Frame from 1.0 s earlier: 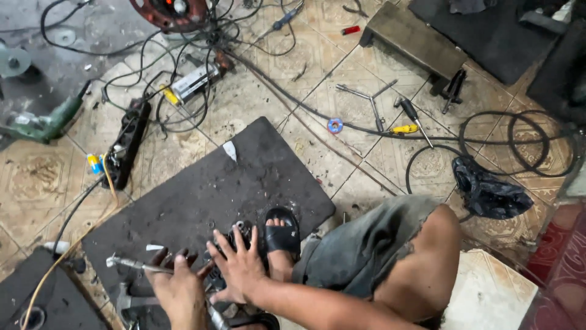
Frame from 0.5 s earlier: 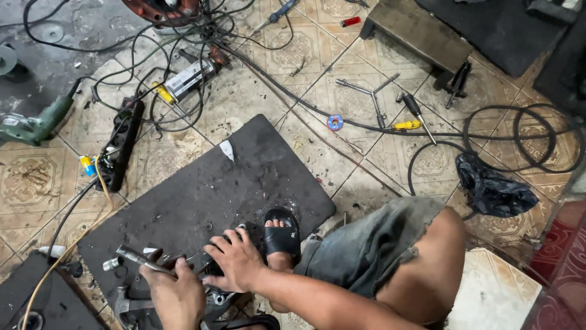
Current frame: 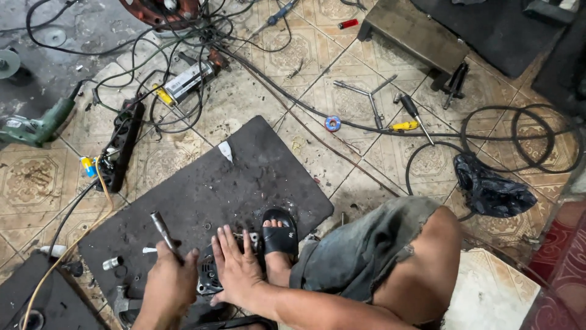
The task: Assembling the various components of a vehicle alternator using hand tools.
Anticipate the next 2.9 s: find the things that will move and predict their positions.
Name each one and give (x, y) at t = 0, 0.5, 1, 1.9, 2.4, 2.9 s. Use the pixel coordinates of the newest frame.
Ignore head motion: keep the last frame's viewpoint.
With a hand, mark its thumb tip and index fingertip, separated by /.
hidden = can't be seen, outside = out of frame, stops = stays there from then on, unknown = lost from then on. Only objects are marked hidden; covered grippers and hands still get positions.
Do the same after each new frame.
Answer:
metal socket wrench: (176, 252) (180, 253) (181, 254) (145, 281) (139, 304) (163, 283)
left hand: (193, 255)/(177, 257) (198, 259)/(200, 266) (198, 264)/(204, 274) (163, 280)/(169, 275) (151, 317)/(148, 320) (172, 296)/(167, 287)
right hand: (211, 300)/(217, 237) (214, 306)/(213, 239) (216, 296)/(212, 239) (219, 295)/(211, 233) (281, 218)/(259, 174) (225, 247)/(237, 208)

